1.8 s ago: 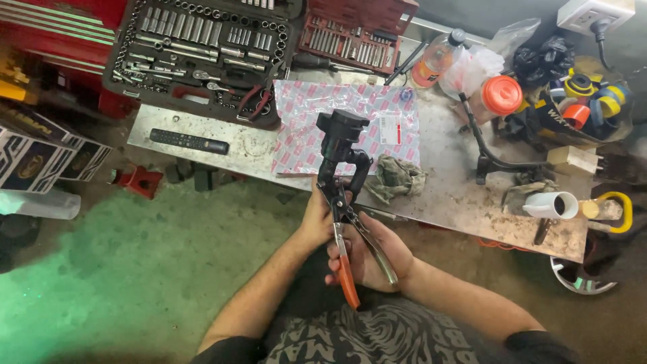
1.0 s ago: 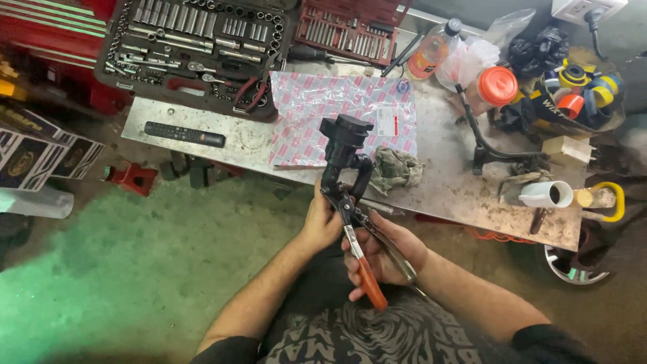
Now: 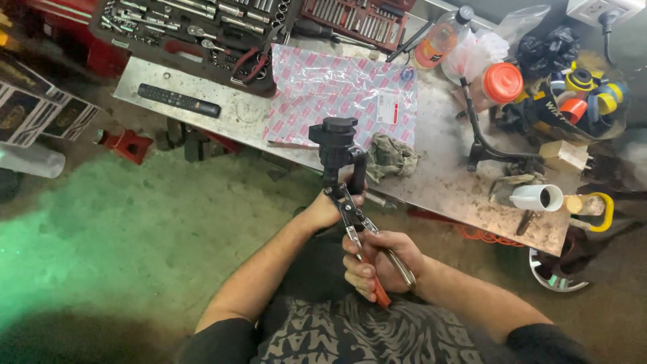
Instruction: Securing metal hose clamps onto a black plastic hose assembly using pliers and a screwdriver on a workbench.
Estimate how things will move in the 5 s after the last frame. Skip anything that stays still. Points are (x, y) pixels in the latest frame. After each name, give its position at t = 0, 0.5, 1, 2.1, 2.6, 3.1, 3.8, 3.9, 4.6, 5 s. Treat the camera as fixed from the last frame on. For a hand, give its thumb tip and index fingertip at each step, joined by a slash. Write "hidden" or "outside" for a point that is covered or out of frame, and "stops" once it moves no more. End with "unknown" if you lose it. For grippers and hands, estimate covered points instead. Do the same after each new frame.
black plastic pump and hose assembly: (338, 162) (348, 167) (357, 157) (353, 150) (366, 171) (360, 163) (374, 176) (383, 180) (367, 167) (362, 172)
orange-handled hose clamp pliers: (362, 235) (389, 244) (412, 233) (408, 227) (427, 244) (426, 244) (434, 249) (436, 249) (438, 241) (430, 244)
left hand: (365, 199)/(364, 189) (380, 202)/(379, 185) (374, 183)/(355, 176) (363, 183)/(339, 167) (378, 215)/(383, 180) (391, 204)/(395, 197) (386, 232)/(384, 233) (395, 245)/(393, 247) (396, 207)/(394, 204) (394, 229)/(391, 226)
right hand: (368, 236)/(357, 253) (387, 242)/(388, 262) (416, 231)/(409, 245) (408, 226)/(402, 240) (438, 255)/(446, 265) (428, 242)/(444, 263) (445, 256)/(462, 270) (447, 258)/(462, 270) (454, 251)/(466, 268) (444, 252)/(460, 270)

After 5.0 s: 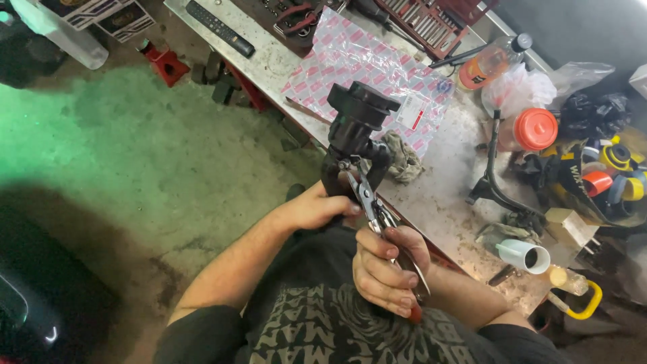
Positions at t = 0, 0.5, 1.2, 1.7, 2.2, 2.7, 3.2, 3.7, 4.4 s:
black plastic pump and hose assembly: (352, 143) (358, 147) (358, 144) (359, 143) (355, 143) (362, 146) (366, 148) (367, 145) (373, 150)
orange-handled hose clamp pliers: (379, 219) (383, 224) (382, 221) (379, 223) (372, 226) (377, 228) (383, 225) (383, 224) (389, 230)
left hand: (360, 208)/(359, 205) (362, 213)/(357, 215) (368, 199)/(369, 196) (366, 208)/(362, 211) (369, 194)/(372, 194) (367, 208)/(373, 209) (366, 215)/(372, 212) (370, 213)/(378, 207) (377, 212)/(380, 205)
right hand: (389, 231)/(396, 255) (397, 233)/(406, 261) (394, 235)/(401, 261) (389, 244)/(396, 263) (380, 255)/(387, 274) (386, 251)/(395, 269) (396, 242)/(406, 263) (399, 238)/(407, 263) (409, 243)/(408, 267)

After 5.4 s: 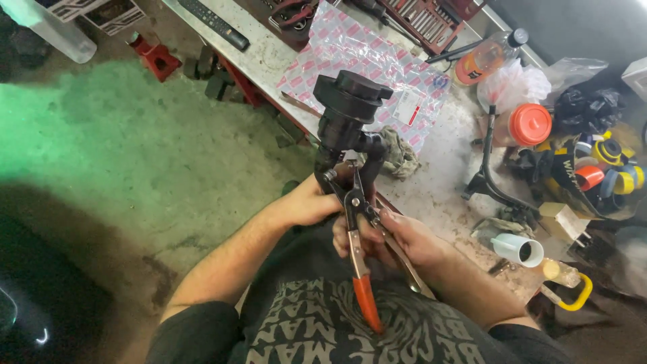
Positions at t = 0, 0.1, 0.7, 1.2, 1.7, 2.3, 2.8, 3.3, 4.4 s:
black plastic pump and hose assembly: (344, 134) (335, 128) (316, 137) (278, 122) (298, 138) (280, 156) (276, 178) (277, 191) (272, 189)
orange-handled hose clamp pliers: (369, 238) (378, 236) (390, 200) (382, 239) (360, 229) (336, 230) (331, 244) (327, 252) (326, 249)
left hand: (362, 203)/(376, 183) (350, 195)/(361, 170) (319, 183)/(339, 177) (337, 146)/(338, 126) (360, 133)/(343, 107) (339, 140)/(299, 121) (323, 148)/(285, 138) (325, 166)/(287, 155) (317, 156)/(280, 149)
right hand: (382, 207)/(378, 240) (393, 211)/(390, 246) (391, 210)/(391, 205) (397, 232)/(394, 247) (362, 226)/(328, 221) (327, 214)/(335, 229) (318, 232)/(320, 243) (325, 247)/(312, 246) (323, 252)/(321, 263)

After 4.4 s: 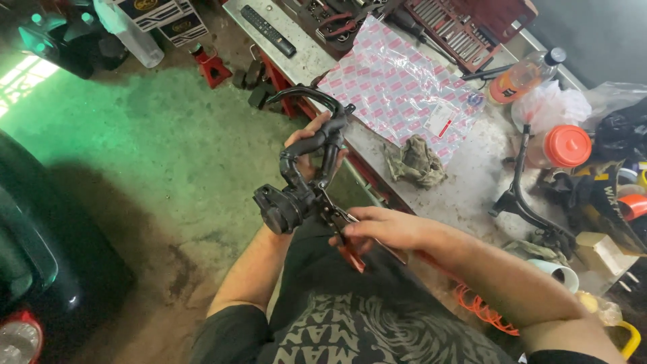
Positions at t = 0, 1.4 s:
black plastic pump and hose assembly: (303, 169) (331, 134)
orange-handled hose clamp pliers: (347, 227) (396, 208)
left hand: (348, 143)/(315, 133) (341, 179)/(351, 157)
right hand: (344, 228)/(340, 242) (422, 197)/(414, 220)

